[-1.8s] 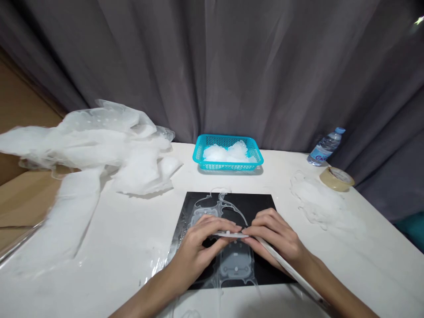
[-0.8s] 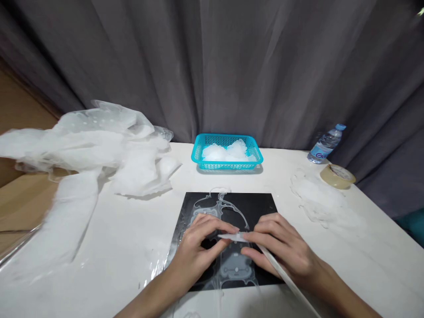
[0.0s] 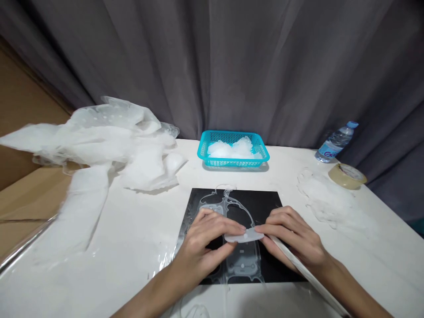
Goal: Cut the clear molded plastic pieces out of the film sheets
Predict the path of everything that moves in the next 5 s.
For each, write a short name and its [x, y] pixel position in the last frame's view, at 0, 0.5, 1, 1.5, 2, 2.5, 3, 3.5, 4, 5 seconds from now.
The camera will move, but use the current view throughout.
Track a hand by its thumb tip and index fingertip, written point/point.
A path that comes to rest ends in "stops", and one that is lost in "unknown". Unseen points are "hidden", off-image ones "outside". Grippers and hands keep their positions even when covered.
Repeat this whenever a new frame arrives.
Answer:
white craft knife: [305, 271] [304, 272] [312, 267] [291, 251] [252, 245] [239, 243] [244, 250] [242, 261] [233, 246] [234, 251]
clear molded plastic piece: [244, 236] [242, 235] [243, 226] [222, 149] hidden hidden hidden hidden hidden hidden
clear molded plastic piece: [212, 208] [212, 208] [212, 208] [212, 208] [212, 208] [212, 208] [212, 208] [212, 208] [212, 208] [198, 221]
clear plastic film sheet with cutouts: [227, 246] [227, 246] [227, 246] [227, 246] [227, 246] [227, 246] [227, 246] [227, 246] [227, 246] [203, 251]
left hand: [235, 236]/[244, 235] [232, 234]/[240, 236] [236, 226]/[235, 231] [226, 153]/[226, 149] [205, 245]/[213, 207] [204, 243]/[215, 211] [207, 244]/[216, 213] [206, 242]/[211, 205] [204, 228]/[192, 242] [204, 231]/[191, 227]
right hand: [264, 234]/[256, 232] [263, 236]/[255, 231] [268, 226]/[261, 223] [264, 212]/[257, 213] [225, 243]/[225, 242] [215, 246]/[213, 244] [219, 247]/[218, 249] [213, 241]/[207, 231] [212, 243]/[207, 238] [211, 237]/[207, 231]

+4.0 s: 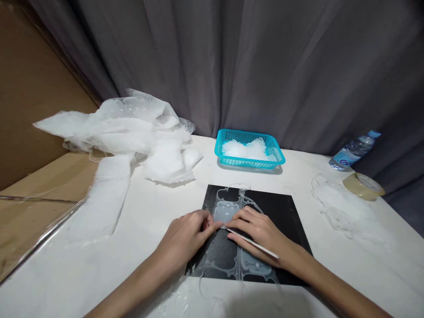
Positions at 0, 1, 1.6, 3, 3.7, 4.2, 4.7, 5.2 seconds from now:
white craft knife: [252, 242] [252, 247] [251, 252] [256, 254] [252, 251] [257, 262] [259, 266] [253, 266]
clear plastic film sheet with cutouts: [238, 241] [230, 242] [231, 245] stops
left hand: [222, 222]/[210, 235] [222, 224]/[209, 220] [222, 220]/[210, 213] [217, 229]/[225, 226] [213, 234]/[222, 234] stops
right hand: [231, 237]/[225, 231] [231, 231]/[226, 226] [229, 231]/[225, 225] [232, 237]/[232, 237] [229, 235]/[228, 234] [230, 234]/[229, 236] [234, 236]/[231, 239] [229, 233]/[226, 232]

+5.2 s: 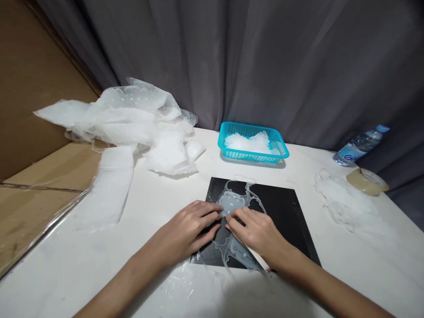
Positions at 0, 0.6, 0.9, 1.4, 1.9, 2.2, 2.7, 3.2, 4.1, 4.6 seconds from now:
white craft knife: [255, 254] [260, 244] [258, 226] [258, 232] [257, 235] [268, 223] [275, 207] [265, 227] [263, 231] [267, 220]
clear molded plastic piece: [232, 203] [230, 200] [230, 200] [230, 200] [231, 201] [241, 195] [236, 211] [231, 207] [232, 205] [235, 200]
clear plastic film sheet with cutouts: [231, 235] [235, 230] [236, 228] [233, 230] [234, 232] [236, 225] stops
left hand: [218, 225]/[226, 222] [221, 226]/[225, 223] [216, 212]/[213, 216] [231, 207]/[225, 219] [225, 215]/[220, 223] [220, 221]/[217, 225] [222, 215]/[220, 219] [231, 210]/[221, 206] [229, 201]/[226, 212] [228, 205]/[223, 213]
right hand: [231, 223]/[228, 222] [233, 214]/[229, 214] [234, 218]/[227, 217] [236, 216]/[229, 204] [237, 215]/[230, 208] [248, 201]/[239, 198] [244, 210]/[236, 205] [241, 216]/[236, 218] [241, 213]/[232, 208] [244, 203]/[242, 208]

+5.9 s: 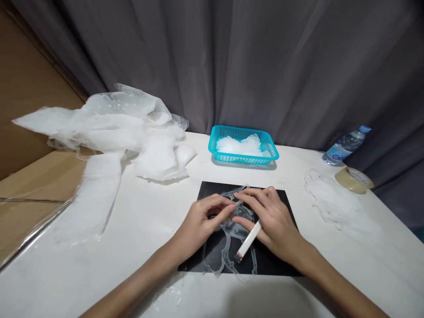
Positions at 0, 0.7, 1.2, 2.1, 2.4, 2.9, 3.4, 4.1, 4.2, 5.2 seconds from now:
white craft knife: [249, 240] [301, 194] [280, 252] [262, 240] [267, 238] [257, 243] [260, 222] [284, 244] [282, 242] [278, 237]
clear molded plastic piece: [241, 206] [273, 192] [251, 212] [232, 238] [232, 238] [232, 231] [240, 240] [249, 228] [249, 231] [241, 221]
clear plastic film sheet with cutouts: [229, 230] [236, 215] [235, 222] [246, 211] stops
left hand: [235, 207]/[237, 212] [220, 208]/[211, 215] [224, 201]/[218, 191] [247, 236]/[238, 232] [243, 227]/[242, 230] [245, 224]/[242, 228] [239, 235]/[247, 233] [246, 226]/[242, 221] [250, 230]/[244, 228] [238, 221]/[234, 222]
right hand: [242, 215]/[237, 199] [283, 179]/[281, 187] [262, 212]/[261, 211] [242, 222]/[241, 224] [247, 214]/[247, 225] [244, 216]/[248, 225] [253, 203]/[255, 211] [256, 217]/[252, 209] [255, 219]/[252, 206] [254, 222]/[257, 226]

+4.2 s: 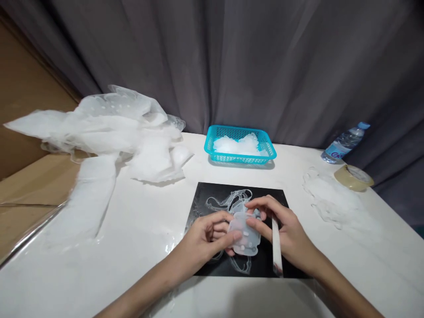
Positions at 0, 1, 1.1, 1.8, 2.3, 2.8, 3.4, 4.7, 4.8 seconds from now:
white craft knife: [277, 245] [273, 239] [271, 240] [290, 262] [294, 279] [302, 279] [291, 282] [284, 281] [279, 275]
clear molded plastic piece: [244, 233] [236, 223] [235, 223] [240, 231] [237, 247] [240, 256] [238, 261] [242, 262] [242, 260]
left hand: [244, 233]/[239, 230] [232, 223]/[229, 224] [232, 225]/[230, 227] [229, 233]/[242, 230] [231, 239]/[238, 236] [232, 250]/[237, 242] [237, 248]/[242, 245] [235, 249]/[242, 252] [233, 246]/[241, 249]
right hand: [249, 221]/[247, 207] [249, 223]/[253, 228] [249, 224]/[253, 229] [251, 241]/[248, 223] [252, 244]/[254, 251] [252, 243]/[250, 248] [251, 246]/[249, 253] [251, 248]/[250, 255] [254, 240]/[253, 246]

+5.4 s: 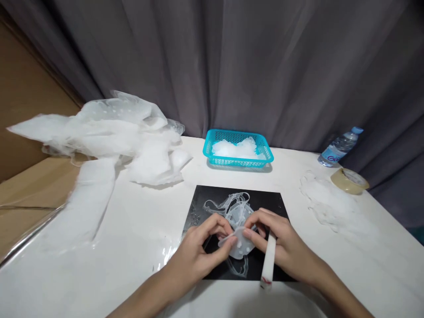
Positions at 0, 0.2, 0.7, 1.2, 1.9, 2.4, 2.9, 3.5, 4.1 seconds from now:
white craft knife: [269, 260] [265, 257] [261, 260] [262, 256] [268, 253] [269, 260] [262, 275] [252, 228] [263, 225]
clear molded plastic piece: [238, 242] [240, 237] [235, 244] [239, 242] [238, 237] [242, 240] [242, 236] [233, 146] hidden
left hand: [236, 235]/[231, 241] [232, 230]/[227, 238] [233, 234]/[233, 238] [234, 233]/[235, 237] [232, 229]/[230, 237] [235, 233]/[234, 241] [234, 230]/[237, 234] [239, 138]/[228, 144] [240, 232]/[234, 223]
right hand: [246, 232]/[245, 237] [242, 239]/[245, 234] [239, 244]/[242, 239] [243, 238]/[245, 238] [246, 230]/[245, 234] [247, 232]/[251, 237] [250, 233]/[249, 242] [246, 213]/[249, 201] [258, 216]/[256, 213]

